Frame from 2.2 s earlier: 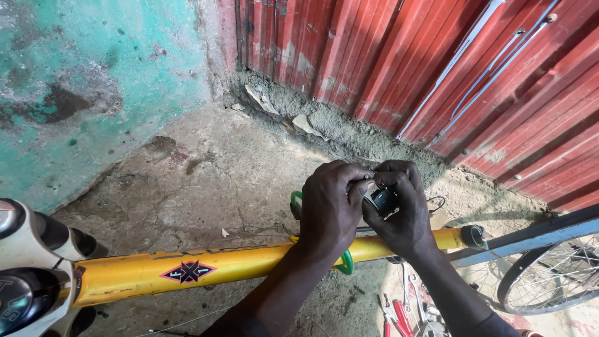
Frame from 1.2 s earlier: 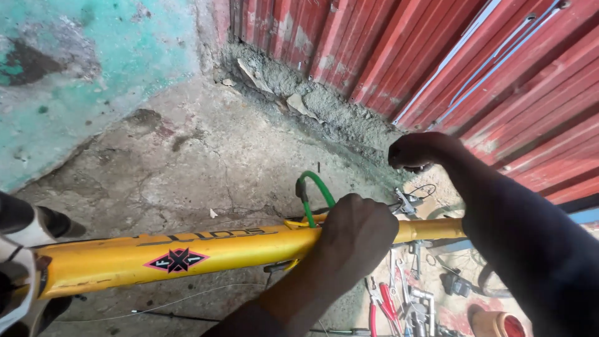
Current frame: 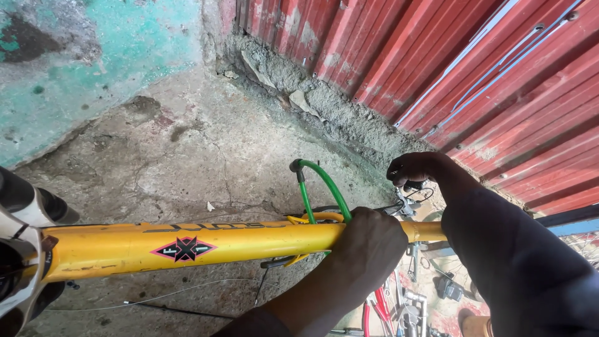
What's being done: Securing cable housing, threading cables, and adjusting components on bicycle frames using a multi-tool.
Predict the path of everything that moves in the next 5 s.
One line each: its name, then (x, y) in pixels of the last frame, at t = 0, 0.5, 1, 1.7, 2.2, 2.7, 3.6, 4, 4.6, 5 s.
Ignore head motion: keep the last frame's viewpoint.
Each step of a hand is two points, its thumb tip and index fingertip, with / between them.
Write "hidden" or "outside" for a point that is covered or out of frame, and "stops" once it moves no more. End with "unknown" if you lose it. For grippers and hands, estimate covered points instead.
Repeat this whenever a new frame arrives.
black folding multi-tool: (410, 183) (408, 186) (400, 183) (404, 186) (409, 191) (401, 188) (393, 181) (398, 182) (405, 184) (400, 182)
right hand: (399, 184)/(390, 182) (386, 188)/(395, 187) (402, 196)/(393, 186) (402, 195)/(394, 189) (390, 195)/(404, 192) (409, 194)/(396, 191) (389, 177)/(392, 181) unknown

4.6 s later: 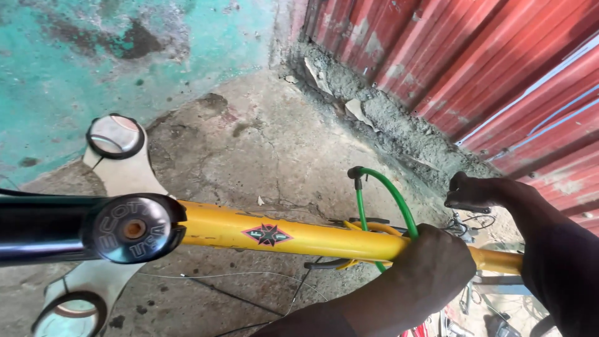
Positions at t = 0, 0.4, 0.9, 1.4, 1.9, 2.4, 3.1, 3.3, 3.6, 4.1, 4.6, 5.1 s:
black folding multi-tool: (463, 203) (459, 199) (454, 198) (457, 199) (457, 197) (441, 179) (454, 183) (447, 183) (465, 187) (466, 185) (450, 177) (440, 185)
left hand: (446, 263)/(441, 274) (445, 261)/(438, 268) (450, 259)/(444, 266) (445, 256)/(443, 268) (441, 256)/(440, 265) (441, 257)/(435, 264) (446, 250)/(434, 259) (445, 247)/(434, 251) (438, 249)/(427, 245) (449, 248)/(437, 247) stops
right hand: (445, 203)/(452, 188) (440, 190)/(447, 192) (438, 194)/(457, 193) (437, 196)/(461, 200) (437, 200)/(457, 192) (434, 201)/(437, 180) (453, 182)/(447, 176) (446, 186)/(438, 181) (462, 194)/(447, 186) (469, 192)/(460, 185) (431, 182)/(434, 181) (430, 191)/(436, 189)

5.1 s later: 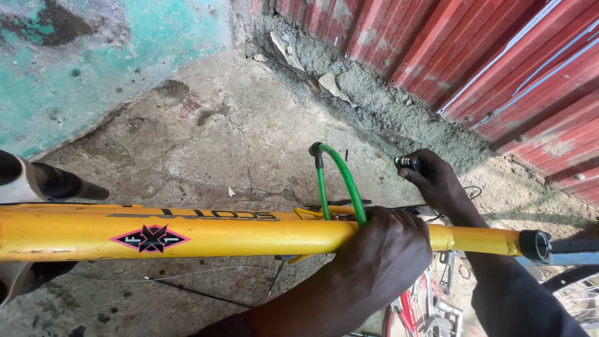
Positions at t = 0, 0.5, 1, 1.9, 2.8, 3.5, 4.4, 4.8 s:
black folding multi-tool: (409, 164) (410, 174) (447, 157) (435, 153) (409, 162) (463, 154) (442, 149) (421, 150)
left hand: (406, 242)/(394, 242) (408, 236)/(397, 232) (409, 235)/(398, 234) (409, 235)/(397, 232) (409, 234)/(399, 230) (409, 233)/(396, 239) (405, 233)/(400, 238) (406, 231)/(399, 232)
right hand: (399, 171)/(406, 168) (426, 156)/(402, 146) (438, 158)/(455, 140) (430, 152)/(439, 134) (399, 173)/(409, 153) (455, 150)/(472, 150) (439, 148)/(451, 141) (411, 161)/(421, 145)

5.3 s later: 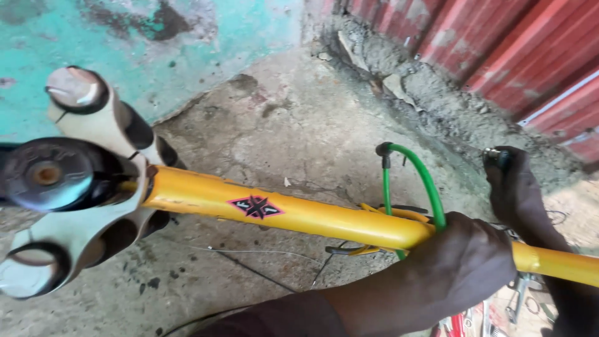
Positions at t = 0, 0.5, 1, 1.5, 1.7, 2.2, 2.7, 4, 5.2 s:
black folding multi-tool: (497, 158) (490, 175) (575, 162) outside (482, 286) (468, 306) (418, 254) outside (369, 286)
left hand: (489, 250)/(480, 263) (486, 252)/(474, 272) (489, 248)/(476, 263) (472, 257)/(490, 242) (373, 256)/(388, 230) outside (228, 309)/(201, 268) (300, 325)/(279, 273) outside/(308, 284)
right hand: (491, 167)/(500, 152) (496, 171)/(485, 168) outside/(587, 155) (506, 264)/(513, 255) (428, 281)/(448, 304) (413, 268)/(433, 286) (378, 237)/(387, 245) outside/(362, 283) (321, 275)/(342, 247)

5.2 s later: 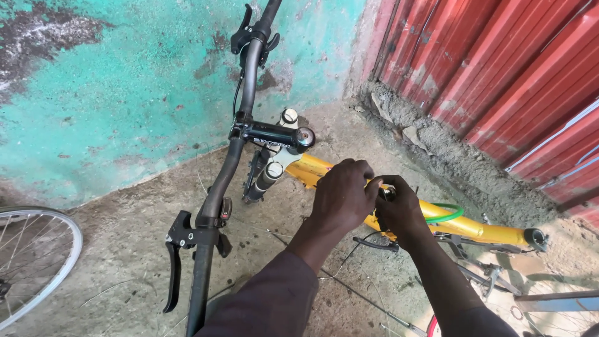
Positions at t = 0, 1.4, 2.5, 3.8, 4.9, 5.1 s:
black folding multi-tool: (386, 198) (350, 176) (328, 189) outside outside outside
black and blue bicycle: (19, 271) (19, 271) (19, 271) (19, 271) outside outside
left hand: (377, 182)/(369, 177) (239, 188)/(222, 169) (233, 214)/(200, 184) outside outside outside
right hand: (368, 189)/(376, 186) (335, 169)/(340, 167) (311, 183)/(314, 180) outside outside outside

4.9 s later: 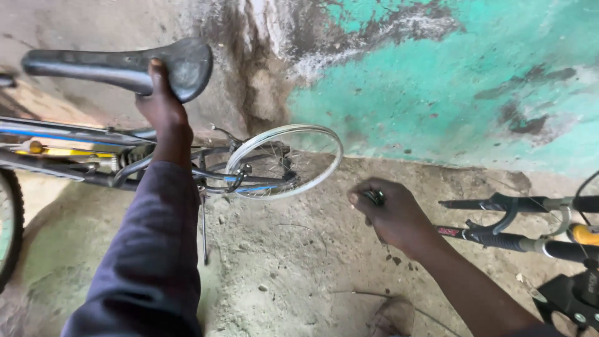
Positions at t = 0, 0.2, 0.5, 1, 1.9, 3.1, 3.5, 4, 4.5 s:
black folding multi-tool: (373, 198) (353, 182) (307, 183) (263, 153) (322, 196) hidden hidden hidden hidden
black and blue bicycle: (126, 159) (125, 167) (100, 175) (89, 164) (96, 169) (97, 185) (157, 177) (177, 163) (179, 168)
left hand: (153, 59)/(154, 65) (154, 63)/(149, 69) (158, 71)/(155, 75) (168, 74)/(163, 79) (187, 117)/(180, 80) (199, 111)/(191, 121) (270, 118)/(252, 106) (157, 166)/(137, 185) (123, 152)/(115, 158)
right hand: (350, 195)/(348, 200) (333, 163)/(332, 169) (285, 160)/(292, 174) (232, 119)/(246, 105) (297, 177)/(299, 180) (224, 145)/(199, 91) (275, 164)/(257, 102) (289, 152)/(279, 92) (288, 150)/(280, 89)

